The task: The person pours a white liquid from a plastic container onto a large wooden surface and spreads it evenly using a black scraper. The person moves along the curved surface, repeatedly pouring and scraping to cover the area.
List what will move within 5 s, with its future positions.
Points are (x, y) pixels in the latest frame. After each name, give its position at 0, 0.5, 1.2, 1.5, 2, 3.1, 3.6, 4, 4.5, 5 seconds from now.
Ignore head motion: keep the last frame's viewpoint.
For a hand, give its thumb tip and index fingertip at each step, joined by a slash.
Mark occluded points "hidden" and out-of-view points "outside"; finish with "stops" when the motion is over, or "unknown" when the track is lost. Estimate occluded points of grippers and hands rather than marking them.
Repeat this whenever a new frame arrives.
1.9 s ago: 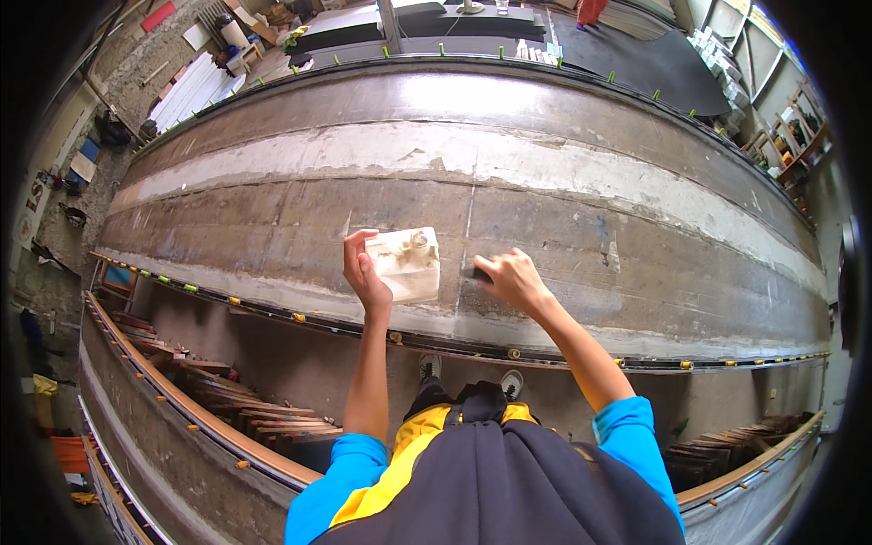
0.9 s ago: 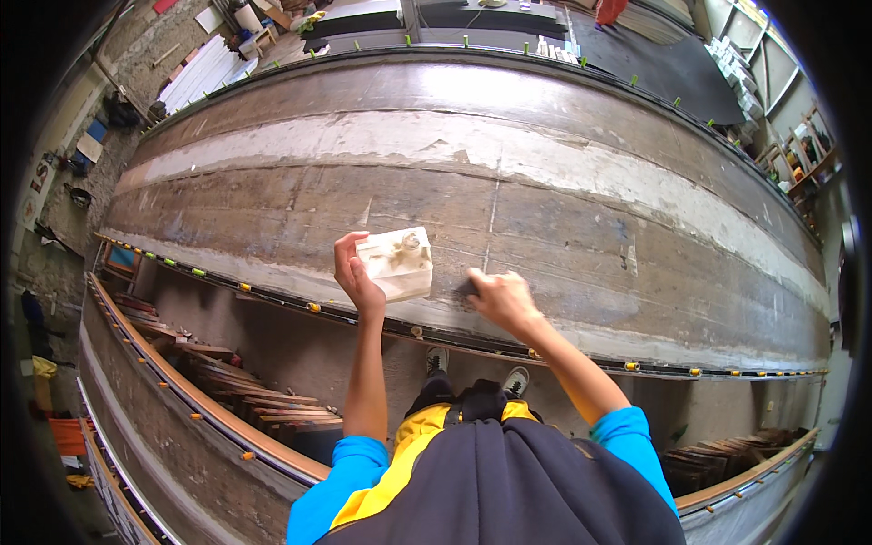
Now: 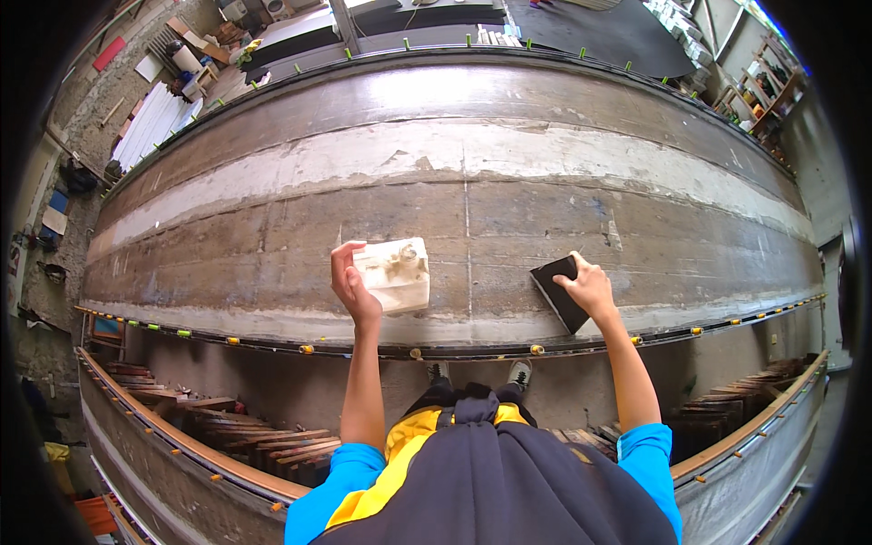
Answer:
white plastic jug: (392, 275) (428, 278) (454, 283) (374, 278) (320, 275) (306, 289) (318, 275) (329, 255) (344, 232) (372, 246)
black scraper: (560, 292) (528, 295) (509, 273) (473, 281) (409, 232) (391, 314) (414, 322) (430, 221) (435, 253) (476, 285)
left hand: (348, 266)/(359, 248) (387, 266)/(395, 246) (411, 281)/(409, 257) (327, 281)/(333, 259) (279, 276)/(290, 258) (266, 298)/(274, 277) (276, 280)/(285, 261) (288, 253)/(302, 236) (304, 225)/(318, 212) (331, 236)/(347, 221)
right hand: (552, 280)/(566, 254) (538, 303)/(531, 277) (517, 287)/(521, 258) (466, 274)/(481, 250) (424, 237)/(412, 223) (410, 308)/(390, 304) (439, 315)/(423, 306) (425, 200)/(449, 180) (440, 230)/(462, 218) (487, 263)/(509, 250)

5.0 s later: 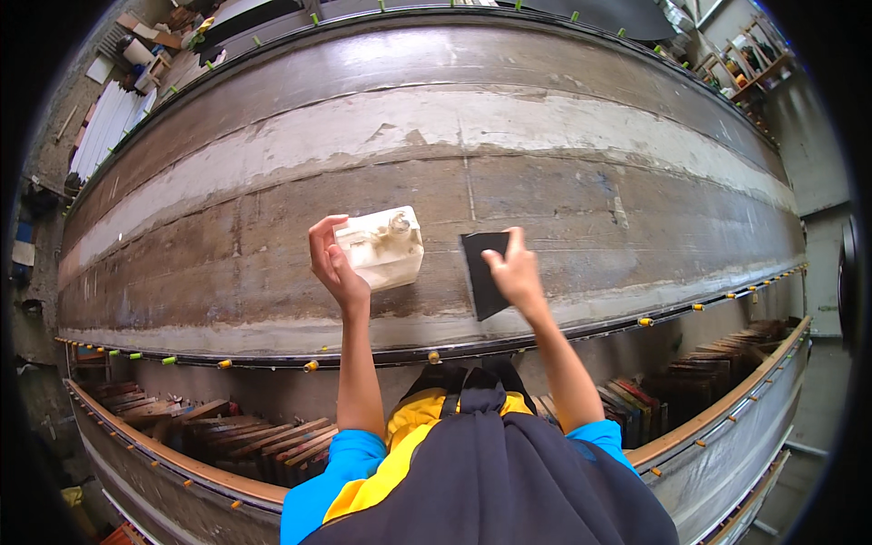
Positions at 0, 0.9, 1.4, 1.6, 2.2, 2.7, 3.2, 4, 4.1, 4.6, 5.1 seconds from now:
white plastic jug: (380, 249) (549, 261) (565, 251) (551, 241) (513, 195) (534, 192) (583, 180) (594, 164) (589, 163) (586, 173) (566, 168)
black scraper: (486, 272) (636, 241) (612, 227) (618, 219) (595, 180) (645, 198) (696, 240) (698, 236) (695, 234) (650, 178) (612, 180)
left hand: (331, 245)/(344, 221) (529, 250)/(509, 227) (547, 232)/(528, 217) (531, 217)/(514, 204) (485, 169)/(476, 162) (533, 146)/(526, 145) (630, 174)/(609, 166) (631, 151)/(611, 147) (626, 149)/(606, 145) (596, 127)/(580, 128) (544, 122)/(539, 120)
right hand: (498, 249)/(519, 232) (634, 223)/(642, 207) (613, 209)/(617, 192) (617, 200)/(622, 180) (597, 160)/(607, 152) (652, 182)/(664, 179) (711, 232)/(710, 233) (707, 225)/(706, 226) (703, 223)/(703, 224) (652, 189)/(658, 169) (623, 188)/(628, 170)

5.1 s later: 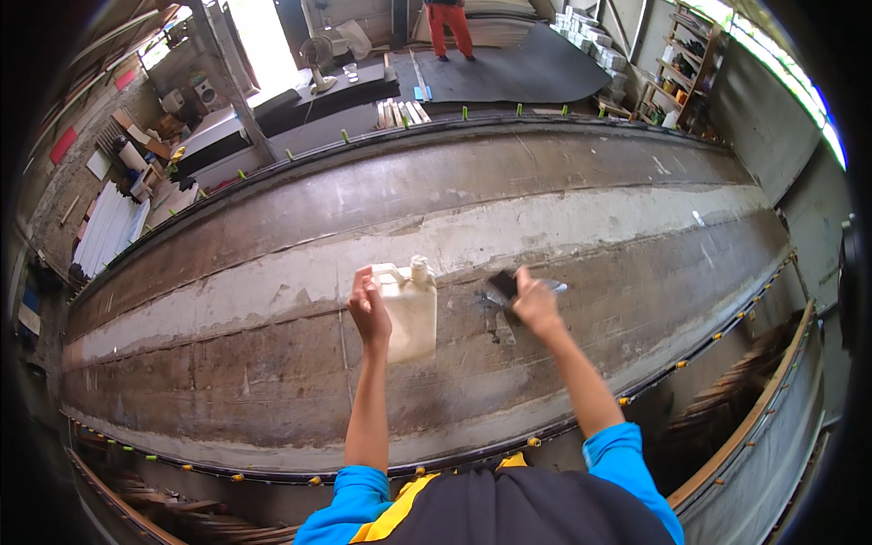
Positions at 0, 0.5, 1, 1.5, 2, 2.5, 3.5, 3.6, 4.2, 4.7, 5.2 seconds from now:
white plastic jug: (405, 312) (375, 321) (345, 331) (321, 348) (302, 358) (290, 366) (289, 391) (292, 387) (396, 350) (460, 356) (492, 364)
black scraper: (504, 290) (486, 282) (488, 272) (422, 295) (368, 313) (462, 277) (383, 321) (360, 335) (529, 289) (601, 272) (559, 260)
left hand: (367, 277)/(375, 270) (327, 306)/(341, 293) (295, 324)/(312, 307) (274, 347)/(286, 330) (253, 362)/(265, 344) (240, 376)/(252, 357) (246, 394)/(256, 378) (247, 391)/(257, 373) (348, 342)/(356, 327) (413, 349)/(415, 333) (454, 352)/(454, 337)
right hand: (519, 295)/(522, 274) (499, 287)/(498, 276) (500, 280)/(498, 269) (434, 306)/(429, 279) (386, 311)/(380, 303) (474, 291)/(474, 269) (380, 319)/(392, 289) (358, 334)/(367, 300) (529, 282)/(545, 264) (602, 266)/(612, 245) (574, 264)/(566, 258)

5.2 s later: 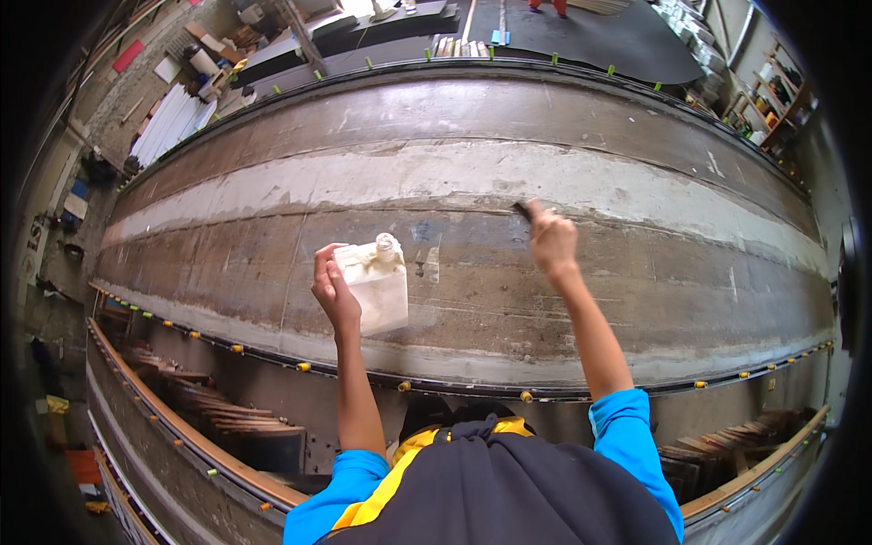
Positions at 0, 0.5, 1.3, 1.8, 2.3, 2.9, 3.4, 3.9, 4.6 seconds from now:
white plastic jug: (372, 286) (380, 291) (370, 301) (469, 270) (407, 238) (369, 266) (350, 248) (319, 255) (333, 262)
black scraper: (523, 213) (508, 218) (577, 287) (622, 318) (595, 314) (466, 330) (409, 316) (432, 301) (445, 299)
left hand: (329, 261)/(342, 249) (375, 270)/(348, 250) (392, 327)/(402, 284) (482, 300)/(509, 266) (434, 257)/(435, 211) (385, 278)/(365, 231) (356, 258)/(337, 224) (324, 261)/(303, 235) (339, 264)/(314, 242)
right hand: (539, 221)/(534, 213) (525, 228)/(521, 215) (576, 286)/(590, 279) (622, 319)/(634, 317) (597, 319)/(613, 314) (480, 337)/(477, 322) (421, 328)/(422, 314) (432, 292)/(467, 279) (473, 303)/(465, 287)

